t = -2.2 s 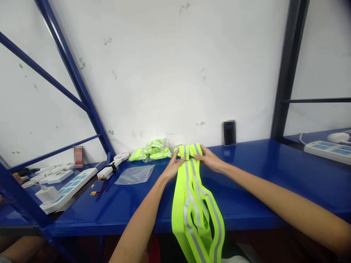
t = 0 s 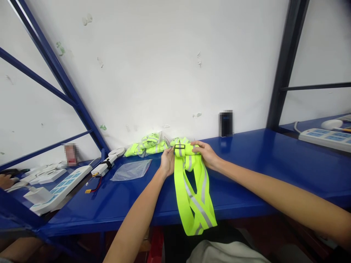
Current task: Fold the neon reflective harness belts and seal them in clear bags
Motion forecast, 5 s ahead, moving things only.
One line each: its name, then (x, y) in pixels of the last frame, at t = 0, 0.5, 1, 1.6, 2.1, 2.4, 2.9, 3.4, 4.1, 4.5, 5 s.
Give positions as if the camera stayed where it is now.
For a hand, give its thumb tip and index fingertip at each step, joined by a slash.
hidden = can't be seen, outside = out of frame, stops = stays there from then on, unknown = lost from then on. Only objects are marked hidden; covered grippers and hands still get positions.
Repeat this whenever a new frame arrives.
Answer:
neon reflective harness belt: (191, 180) (190, 173) (190, 167) (190, 167) (184, 164) (183, 162) (184, 159) (180, 156) (181, 157) (182, 154) (187, 151)
left hand: (175, 146)/(184, 145) (182, 148)/(180, 144) (178, 146)/(178, 143) (182, 149)/(175, 140) (181, 156)/(178, 141) (178, 154)/(173, 140) (179, 146)/(186, 147) (183, 152)/(184, 147) (183, 159)/(183, 151) (181, 153)/(186, 152) (190, 162)/(190, 152)
right hand: (193, 151)/(192, 145) (199, 151)/(193, 133) (191, 150)/(191, 139) (190, 155)/(190, 145) (192, 145)/(188, 144) (190, 150)/(191, 146) (192, 157)/(190, 151) (188, 159)/(183, 152) (188, 161)/(180, 148) (191, 158)/(180, 150) (196, 154)/(183, 146)

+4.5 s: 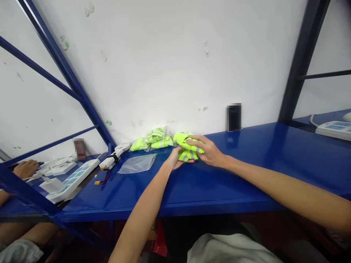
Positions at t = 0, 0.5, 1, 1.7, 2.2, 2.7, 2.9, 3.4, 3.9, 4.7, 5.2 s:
neon reflective harness belt: (188, 148) (193, 145) (194, 149) (198, 151) (197, 153) (199, 149) (197, 152) (194, 154) (192, 151) (188, 156) (188, 155)
clear zip bag: (137, 164) (137, 164) (137, 164) (137, 164) (137, 164) (137, 163) (139, 162) (165, 159) (165, 159) (166, 156) (169, 155)
left hand: (187, 147)/(191, 146) (196, 156)/(196, 146) (197, 150)/(196, 152) (196, 151)/(188, 154) (195, 151)/(186, 157) (155, 147)/(152, 151) (156, 155)/(154, 158) (183, 163)/(184, 159) (179, 156)/(180, 159) (178, 150)/(179, 153) (184, 160)/(184, 141)
right hand: (197, 151)/(186, 143) (202, 148)/(189, 139) (196, 156)/(190, 143) (200, 149)/(197, 146) (193, 148)/(196, 150) (199, 140)/(201, 145) (197, 147)/(195, 148) (194, 149)/(191, 150) (195, 147)/(192, 148) (190, 160)/(186, 157) (193, 154)/(189, 152)

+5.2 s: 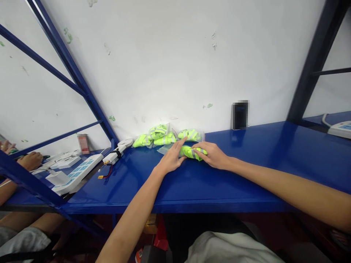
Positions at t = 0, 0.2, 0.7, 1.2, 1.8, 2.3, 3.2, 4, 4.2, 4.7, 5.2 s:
neon reflective harness belt: (191, 153) (191, 154) (192, 157) (192, 156) (196, 151) (196, 152) (191, 149) (182, 152) (181, 153) (181, 160) (182, 163)
clear zip bag: (172, 152) (172, 154) (171, 156) (172, 154) (178, 149) (177, 151) (176, 150) (183, 152) (182, 153) (182, 158) (184, 161)
left hand: (188, 157)/(187, 138) (188, 161)/(185, 146) (193, 166)/(191, 152) (198, 166)/(195, 150) (196, 165)/(190, 139) (196, 162)/(192, 142) (193, 161)/(187, 138) (202, 159)/(201, 144) (203, 158)/(204, 145) (189, 137)/(194, 134) (192, 149)/(188, 153)
right hand: (196, 151)/(192, 149) (196, 155)/(191, 152) (196, 160)/(191, 157) (194, 156)/(188, 153) (199, 139)/(199, 144) (197, 142)/(197, 145) (196, 151)/(196, 141) (195, 156)/(192, 154) (197, 156)/(193, 154) (198, 166)/(186, 166) (196, 148)/(200, 158)

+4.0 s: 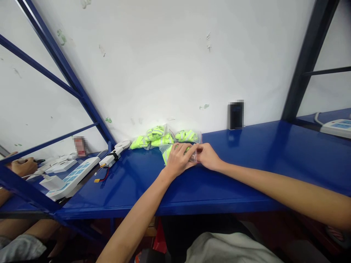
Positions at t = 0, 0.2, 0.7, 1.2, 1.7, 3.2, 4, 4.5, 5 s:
neon reflective harness belt: (178, 153) (177, 154) (177, 162) (178, 164) (179, 160) (183, 163) stops
clear zip bag: (179, 154) (178, 155) (177, 161) (180, 163) (180, 160) (184, 161) stops
left hand: (198, 160)/(197, 145) (199, 159)/(200, 146) (185, 139)/(189, 135) (189, 150)/(185, 154) (190, 140)/(185, 140) (189, 139)/(189, 143) (192, 140)/(191, 143) (194, 146)/(192, 145) (193, 146)/(192, 141)
right hand: (191, 157)/(188, 156) (193, 157)/(189, 155) (194, 167)/(182, 167) (193, 149)/(197, 159) (195, 150)/(197, 150) (193, 148)/(194, 152) stops

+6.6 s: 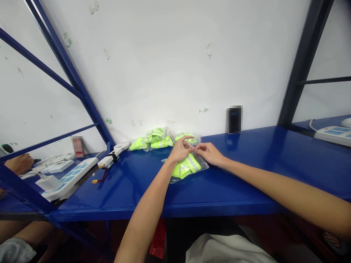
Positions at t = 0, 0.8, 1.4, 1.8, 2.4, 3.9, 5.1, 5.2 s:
left hand: (195, 149)/(194, 139) (194, 148)/(195, 141) (186, 142)/(192, 135) (190, 146)/(190, 135) (190, 146)/(191, 147) stops
right hand: (193, 150)/(195, 155) (195, 149)/(196, 153) (194, 151)/(198, 156) (193, 150)/(195, 155) (194, 149)/(196, 155) (199, 157)/(199, 162) (196, 152)/(199, 156) (196, 152)/(198, 155)

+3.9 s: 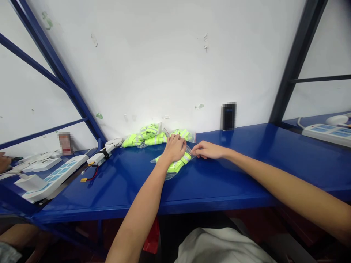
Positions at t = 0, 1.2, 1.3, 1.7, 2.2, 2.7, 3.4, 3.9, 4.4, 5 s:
neon reflective harness belt: (175, 161) (176, 161) (176, 161) (177, 160) (186, 149) (186, 151) (179, 152) (177, 153) stops
clear zip bag: (175, 161) (176, 160) (176, 160) (177, 160) (186, 149) (186, 151) (181, 151) (179, 153) stops
left hand: (185, 145)/(185, 146) (186, 143)/(185, 145) (186, 143)/(185, 146) (184, 140)/(185, 140) (178, 142)/(177, 137) (180, 145)/(181, 144) (186, 144)/(192, 144) (194, 151)/(190, 151) (191, 149)/(188, 151) (189, 148)/(189, 151)
right hand: (194, 153)/(193, 159) (190, 148)/(193, 153) (190, 148)/(192, 152) (188, 146)/(189, 150) (197, 139)/(196, 142) (196, 140)/(197, 146) (194, 143)/(193, 146) (191, 147)/(192, 151) (190, 154)/(189, 153) (192, 150)/(192, 153)

